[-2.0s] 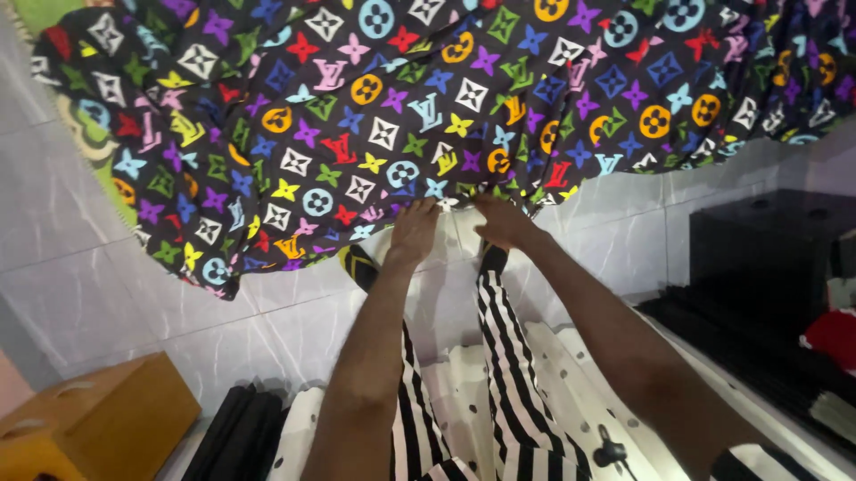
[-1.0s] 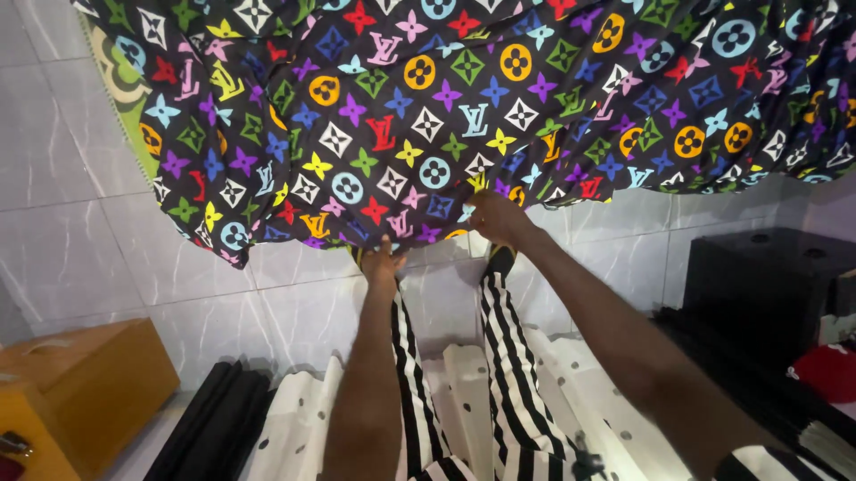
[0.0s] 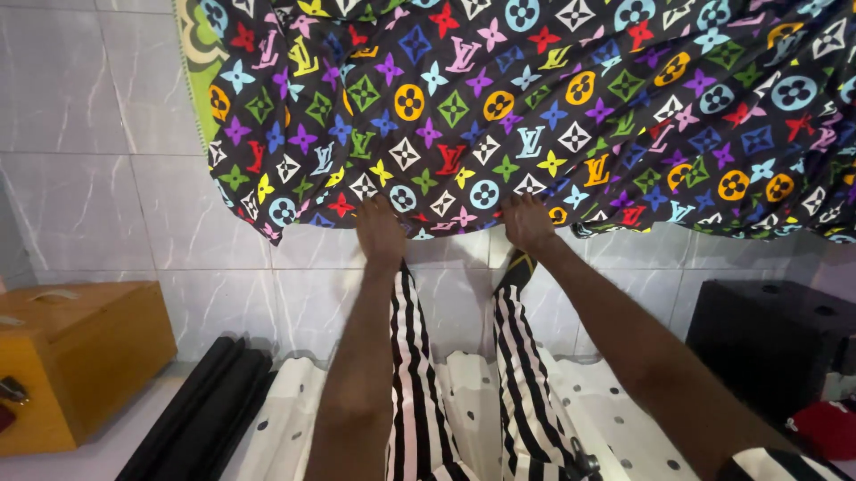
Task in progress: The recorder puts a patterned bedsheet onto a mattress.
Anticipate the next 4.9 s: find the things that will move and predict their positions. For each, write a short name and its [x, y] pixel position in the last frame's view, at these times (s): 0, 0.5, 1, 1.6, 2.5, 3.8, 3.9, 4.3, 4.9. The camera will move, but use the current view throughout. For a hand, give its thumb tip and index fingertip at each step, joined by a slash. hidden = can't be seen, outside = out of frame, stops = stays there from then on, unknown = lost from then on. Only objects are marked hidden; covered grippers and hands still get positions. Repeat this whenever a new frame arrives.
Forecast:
black bedsheet with colorful monogram pattern: [508, 114] [506, 111] [474, 83] [467, 45] [531, 49] [480, 86] [474, 91] [448, 102] [433, 89]
left hand: [391, 218]/[381, 203] [365, 219]/[358, 213] [312, 186]/[301, 169] [270, 157]/[252, 117] [292, 164]/[290, 136] [297, 171]/[293, 174] [292, 174]/[287, 170] [287, 166]/[283, 162] [279, 172]/[283, 168]
right hand: [506, 216]/[508, 204] [498, 219]/[496, 222] [428, 183]/[418, 160] [375, 167]/[359, 131] [384, 178]/[368, 143] [362, 154]/[354, 129] [368, 156]/[352, 130] [364, 161]/[351, 137] [345, 139]/[364, 142]

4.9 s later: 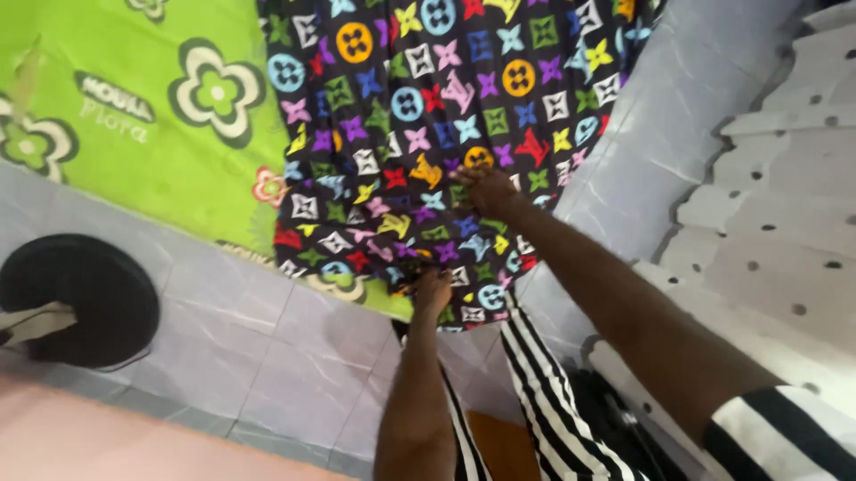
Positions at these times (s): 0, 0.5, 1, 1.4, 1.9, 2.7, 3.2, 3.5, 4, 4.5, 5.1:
black bedsheet with colorful monogram pattern: [448, 114] [428, 135] [420, 159] [435, 171] [436, 166] [438, 170] [441, 166] [440, 170] [430, 170] [441, 178] [419, 166]
left hand: [450, 277]/[447, 272] [399, 276]/[390, 271] [407, 277]/[416, 257] [414, 278]/[424, 255] [418, 265]/[423, 251] [477, 290]/[481, 264] [469, 284]/[477, 278] [471, 302]/[475, 296] [478, 333]/[482, 331] [401, 265]/[400, 240] [358, 272]/[348, 238]
right hand: [461, 212]/[467, 197] [462, 213]/[454, 213] [456, 212]/[454, 200] [465, 251]/[466, 229] [485, 290]/[490, 262] [472, 333]/[470, 308] [513, 281]/[530, 267] [506, 281]/[515, 273] [515, 333]/[522, 325] [471, 300]/[474, 273] [433, 322]/[459, 265]

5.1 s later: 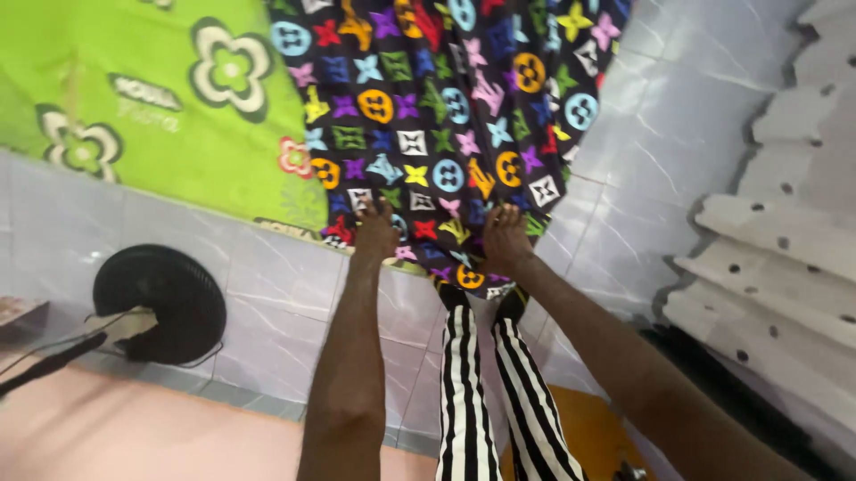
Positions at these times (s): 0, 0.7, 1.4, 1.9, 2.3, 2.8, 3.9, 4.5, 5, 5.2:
black bedsheet with colorful monogram pattern: [441, 107] [447, 95] [434, 115] [427, 103] [412, 122] [434, 136] [487, 147] [450, 147] [384, 155] [382, 157]
left hand: [396, 233]/[380, 200] [393, 232]/[388, 197] [391, 230]/[383, 193] [394, 235]/[385, 196] [329, 177]/[317, 162] [366, 162]/[358, 150] [440, 160]/[435, 154] [327, 151]/[331, 150] [179, 186]/[185, 188] [182, 213]/[190, 215]
right hand: [479, 271]/[499, 206] [470, 261]/[492, 202] [467, 262]/[491, 202] [473, 247]/[492, 204] [472, 258]/[493, 202] stops

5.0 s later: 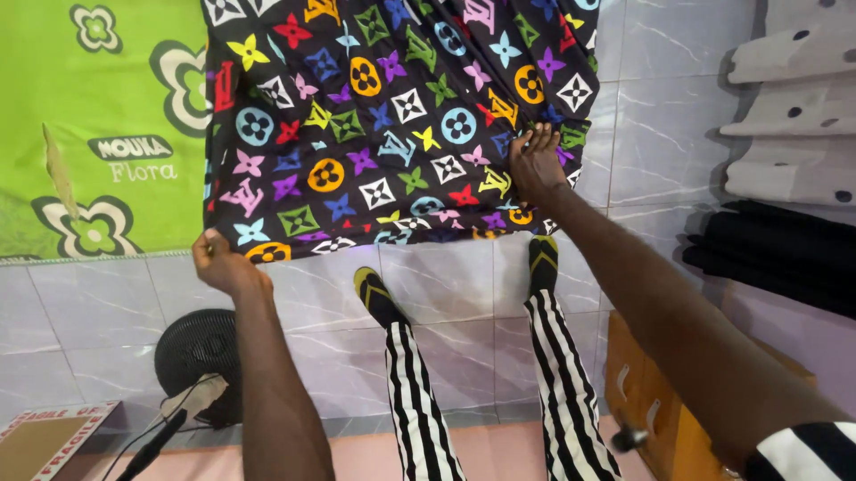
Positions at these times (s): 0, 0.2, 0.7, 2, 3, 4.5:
black bedsheet with colorful monogram pattern: [401, 120] [399, 125] [405, 129] [406, 128] [408, 129] [410, 30]
left hand: [211, 230]/[217, 230] [222, 258]/[230, 258] [285, 256]/[250, 259] [446, 267]/[456, 248] [450, 270]/[456, 249] [360, 190]/[348, 144]
right hand: [526, 201]/[530, 133] [526, 197]/[532, 132] [528, 199]/[532, 132] [519, 204]/[530, 160] [526, 266]/[507, 253] [381, 178]/[358, 102]

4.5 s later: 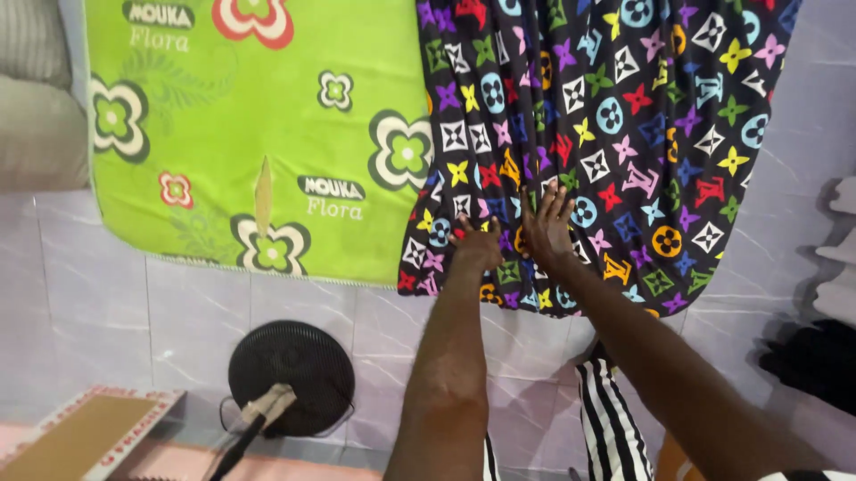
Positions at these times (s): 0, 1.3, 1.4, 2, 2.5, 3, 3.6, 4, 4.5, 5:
black bedsheet with colorful monogram pattern: [588, 140] [593, 130] [588, 133] [576, 158] [574, 165] [567, 166] [568, 171] [565, 171] [557, 173] [551, 176]
left hand: [503, 259]/[497, 216] [500, 260]/[489, 219] [501, 261]/[488, 220] [493, 262]/[481, 220] [466, 223]/[464, 207] [434, 209]/[416, 186] [424, 205]/[410, 189] [409, 192]/[404, 193] [355, 201]/[350, 204] [363, 198]/[353, 181]
right hand: [524, 253]/[526, 188] [521, 246]/[525, 186] [526, 219]/[529, 181] [518, 217]/[520, 187] [521, 237]/[525, 185] [523, 223]/[522, 179] [517, 250]/[523, 186] [518, 232]/[524, 182] [520, 249]/[523, 185] [519, 247]/[524, 185]

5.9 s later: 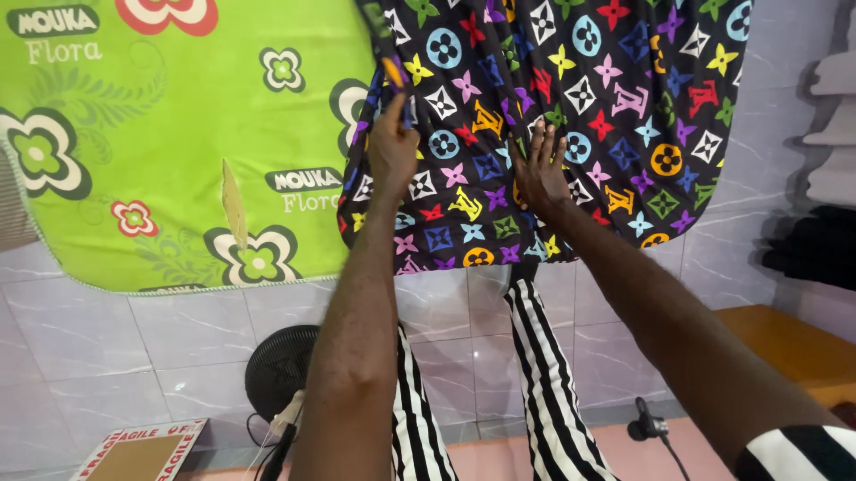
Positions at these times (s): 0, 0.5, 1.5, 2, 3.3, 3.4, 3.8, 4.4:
black bedsheet with colorful monogram pattern: [548, 120] [547, 121] [560, 120] [555, 118] [513, 122] stops
left hand: [408, 130]/[393, 97] [454, 149]/[466, 126] [426, 129]/[408, 126] [380, 113]/[384, 129] [394, 184]/[386, 158] [379, 182]/[380, 162] [334, 208]/[341, 197] [393, 204]/[407, 163]

